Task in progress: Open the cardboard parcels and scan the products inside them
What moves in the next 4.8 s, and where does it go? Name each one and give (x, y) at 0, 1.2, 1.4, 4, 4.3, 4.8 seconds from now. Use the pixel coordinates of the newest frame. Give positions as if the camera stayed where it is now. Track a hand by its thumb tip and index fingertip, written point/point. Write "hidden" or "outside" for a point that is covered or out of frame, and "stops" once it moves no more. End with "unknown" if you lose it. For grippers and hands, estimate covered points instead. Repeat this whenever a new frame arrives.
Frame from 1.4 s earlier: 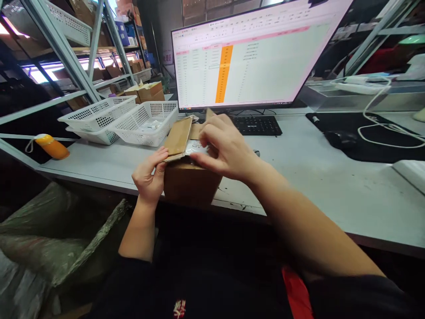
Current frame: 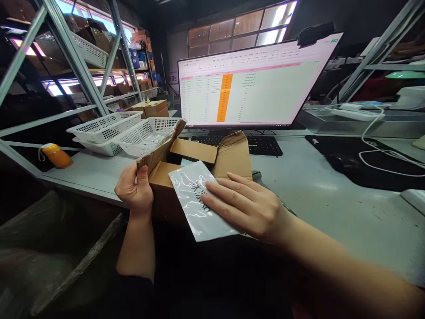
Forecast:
worn brown cardboard box with white lettering: (183, 177) (172, 186) (165, 177) (97, 158) (88, 158) (88, 158)
white plastic sachet: (201, 200) hidden hidden hidden (217, 176) (217, 176)
white and teal beauty product box: hidden hidden (168, 174) (192, 157) (188, 165) (183, 167)
left hand: (142, 166)/(145, 171) (115, 165)/(124, 162) (104, 163)/(116, 163) (80, 152)/(84, 151) (133, 176)/(107, 147) (177, 189)/(168, 170)
right hand: (220, 206)/(199, 201) (179, 168)/(174, 149) (196, 157)/(188, 135) (207, 159)/(202, 164) (202, 166)/(197, 166) (195, 192)/(206, 157)

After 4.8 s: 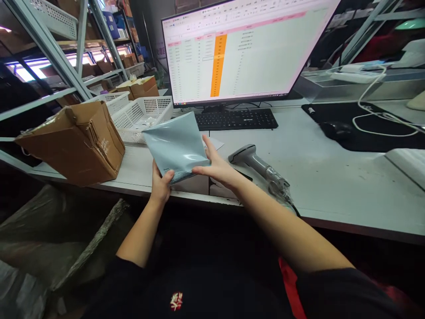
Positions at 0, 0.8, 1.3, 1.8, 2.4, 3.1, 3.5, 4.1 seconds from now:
white and teal beauty product box: (177, 147) (174, 167) (170, 169) (171, 168) (174, 167) (174, 168) (173, 167) (156, 161)
gray barcode scanner: (259, 167) (259, 167) (259, 167) (259, 167) (259, 168) (230, 175) (270, 156) (277, 164)
left hand: (172, 169)/(162, 151) (173, 172)/(170, 146) (183, 178)/(187, 148) (185, 174)/(190, 147) (196, 157)/(185, 150) (194, 163)/(185, 149) (195, 163)/(186, 147) (153, 179)/(159, 164)
right hand: (190, 170)/(201, 135) (190, 177)/(191, 149) (192, 176)/(189, 149) (190, 172)/(191, 140) (242, 157)/(253, 138) (224, 193)/(221, 139) (251, 154)/(260, 134) (258, 149)/(266, 141)

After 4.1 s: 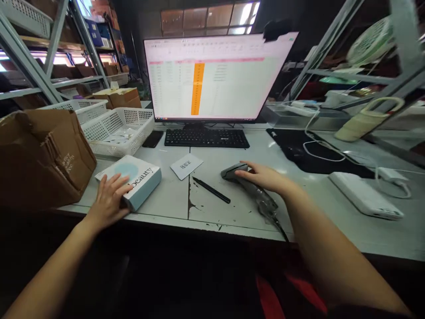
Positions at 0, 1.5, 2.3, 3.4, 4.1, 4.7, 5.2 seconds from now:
white plastic sachet: (186, 165) (179, 193) (188, 197) (179, 188) (171, 182) (165, 189) (171, 197)
gray barcode scanner: (250, 184) (246, 190) (246, 190) (208, 216) (210, 213) (249, 185) (249, 185)
left hand: (125, 202)/(133, 185) (169, 162)/(171, 171) (177, 181)/(184, 183) (173, 181)/(182, 178) (164, 180)/(169, 175) (169, 187)/(170, 177) (175, 187)/(173, 182)
right hand: (233, 170)/(240, 162) (178, 201)/(180, 196) (194, 192)/(191, 195) (211, 236)/(198, 187) (212, 235)/(200, 188) (248, 155)/(247, 158) (282, 145)/(289, 145)

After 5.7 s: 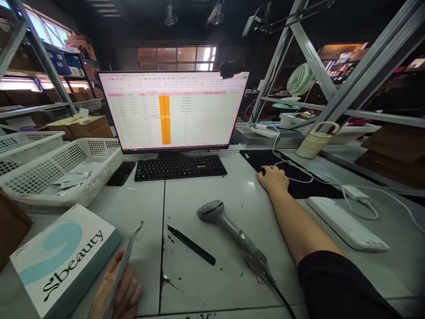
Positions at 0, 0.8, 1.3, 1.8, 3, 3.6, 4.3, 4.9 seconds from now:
white plastic sachet: (124, 268) (134, 271) (134, 273) (134, 274) (134, 274) (135, 274) (134, 274) (135, 282)
left hand: (119, 260)/(130, 249) (127, 261)/(129, 257) stops

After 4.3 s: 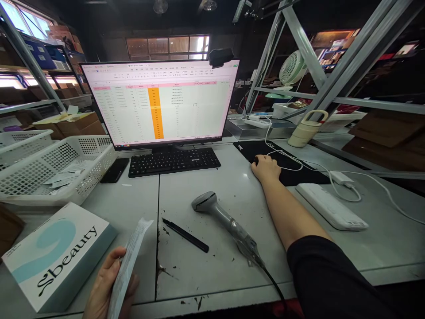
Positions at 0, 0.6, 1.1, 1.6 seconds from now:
white plastic sachet: (129, 266) (130, 273) (130, 274) (140, 257)
black computer mouse: (259, 161) (257, 162) (254, 162) (252, 152)
left hand: (123, 254)/(124, 249) (120, 254)/(126, 250) (120, 255)/(126, 250) (126, 253)/(130, 235)
right hand: (254, 162)/(256, 158) (251, 162)/(252, 159) (249, 161)/(250, 159) (243, 145)/(250, 137)

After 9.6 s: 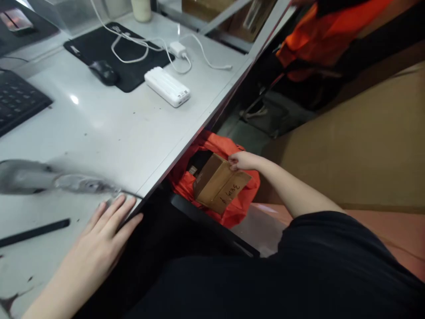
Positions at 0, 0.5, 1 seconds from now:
taped brown cardboard parcel: (221, 184) (160, 215) hidden
left hand: (120, 236)/(141, 217) (111, 260)/(99, 211) unknown

